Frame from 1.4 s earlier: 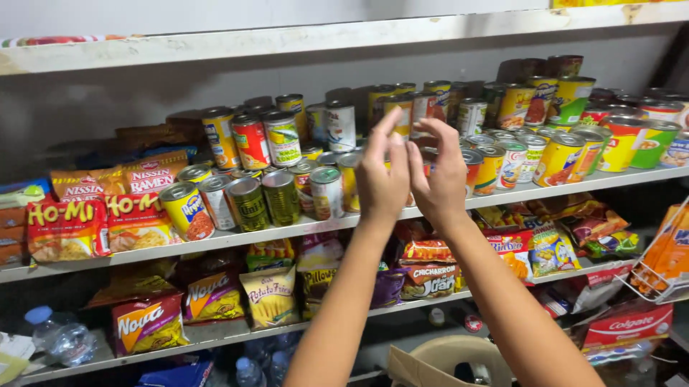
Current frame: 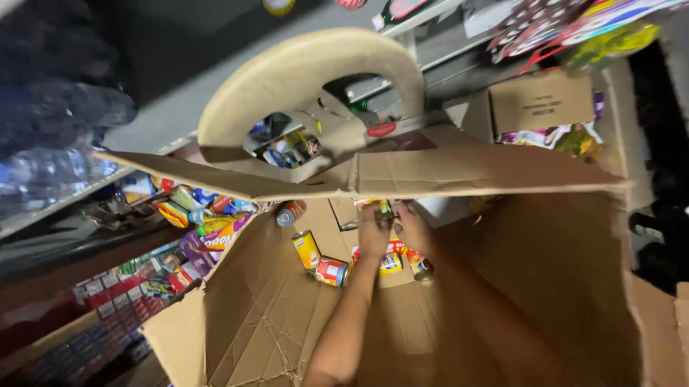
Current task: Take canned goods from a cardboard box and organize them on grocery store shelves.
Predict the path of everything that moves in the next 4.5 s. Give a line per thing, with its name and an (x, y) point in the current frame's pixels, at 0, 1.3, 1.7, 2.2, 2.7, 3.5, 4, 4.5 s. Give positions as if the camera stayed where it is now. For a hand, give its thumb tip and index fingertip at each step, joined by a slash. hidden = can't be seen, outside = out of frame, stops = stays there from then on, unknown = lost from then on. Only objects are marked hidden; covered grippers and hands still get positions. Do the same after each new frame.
small yellow-label can: hidden (384, 249) (463, 321) hidden hidden hidden hidden hidden
left hand: (388, 217)/(385, 208) (391, 258)/(391, 220) (448, 270)/(472, 176) unknown
right hand: (397, 222)/(394, 209) (374, 245)/(393, 217) (439, 217)/(488, 144) unknown

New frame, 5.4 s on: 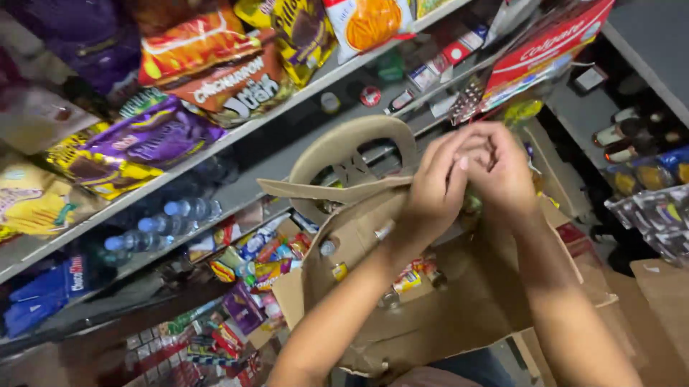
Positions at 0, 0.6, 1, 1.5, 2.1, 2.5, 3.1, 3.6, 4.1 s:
short light-green Fresca can: hidden (453, 164) (453, 164) (459, 175) (456, 186) (512, 108) outside outside outside
left hand: (463, 158)/(469, 130) (456, 203)/(458, 190) (467, 186)/(470, 169) (463, 194)/(455, 176) (462, 205)/(454, 181) (501, 144)/(494, 78) outside outside outside
right hand: (462, 158)/(468, 132) (451, 207)/(449, 202) (468, 172)/(464, 178) (469, 185)/(495, 167) (457, 198)/(461, 179) (505, 130)/(516, 88) outside outside outside

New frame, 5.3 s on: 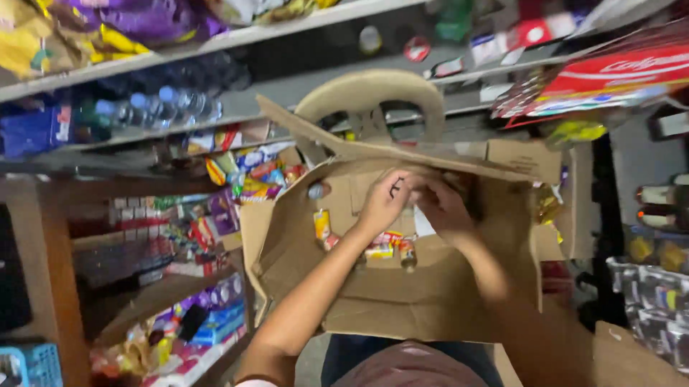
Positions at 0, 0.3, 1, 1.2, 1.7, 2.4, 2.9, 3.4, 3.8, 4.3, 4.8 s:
white Century tuna can: (383, 185) (383, 185) (383, 185) (381, 155) (380, 163) (381, 225) hidden hidden hidden hidden hidden
green Fresca can: (375, 203) (375, 203) (375, 203) (392, 171) (412, 159) (412, 228) hidden hidden hidden hidden hidden
left hand: (409, 186)/(413, 177) (385, 201)/(389, 193) (389, 168)/(388, 150) (392, 168)/(386, 151) (391, 175)/(388, 170) (394, 231)/(398, 194) (514, 145)/(478, 95) unknown
right hand: (416, 198)/(412, 184) (387, 208)/(382, 201) (405, 179)/(414, 172) (403, 180)/(408, 174) (432, 163)/(425, 163) (406, 234)/(411, 208) (538, 170)/(572, 90) unknown

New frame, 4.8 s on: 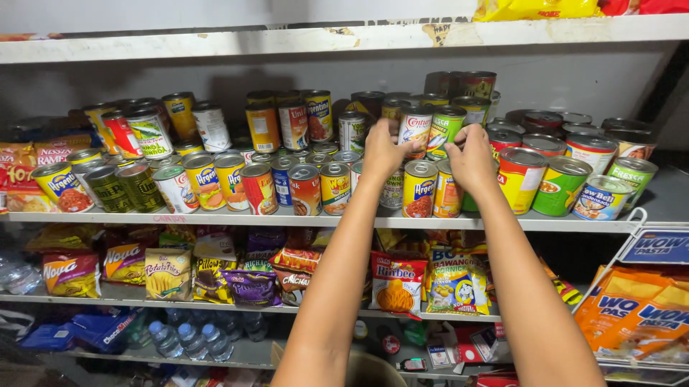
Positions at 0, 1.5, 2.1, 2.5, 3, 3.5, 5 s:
white Century tuna can: (415, 131) hidden hidden hidden hidden hidden (397, 160)
green Fresca can: (445, 131) hidden hidden hidden hidden hidden (424, 162)
green Fresca can: hidden hidden hidden outside outside outside (316, 145)
red and white can: outside outside outside outside outside outside (355, 149)
left hand: (421, 144)/(398, 129) outside outside outside outside outside (331, 170)/(314, 126)
right hand: (447, 145)/(463, 137) outside outside outside outside outside (345, 159)/(362, 135)

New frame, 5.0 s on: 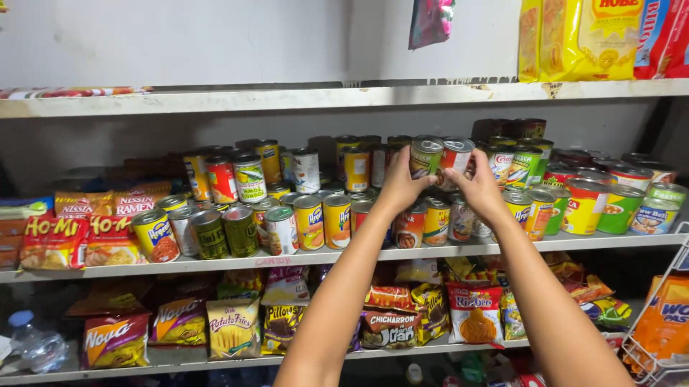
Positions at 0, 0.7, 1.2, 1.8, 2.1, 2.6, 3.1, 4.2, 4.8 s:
left hand: (435, 180)/(415, 144) (424, 176)/(397, 157) (421, 178)/(397, 159) (422, 168)/(416, 166) (449, 175)/(447, 167) outside outside outside outside
right hand: (447, 170)/(457, 151) (437, 171)/(460, 156) (441, 172)/(475, 147) (453, 173)/(473, 148) (487, 254)/(493, 243) outside outside outside outside

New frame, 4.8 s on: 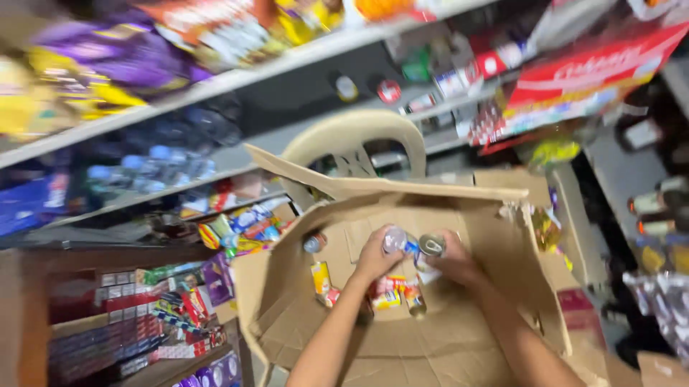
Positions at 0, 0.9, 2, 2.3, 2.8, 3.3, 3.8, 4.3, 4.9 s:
short blue and white can: (395, 242) outside outside outside hidden hidden hidden hidden hidden
taller dark-blue and white can: (430, 250) outside outside outside hidden hidden hidden hidden hidden
orange-yellow can: hidden hidden hidden hidden hidden (339, 332) hidden hidden (429, 209)
left hand: (403, 253)/(389, 225) outside outside outside unknown
right hand: (425, 258)/(430, 237) outside outside unknown

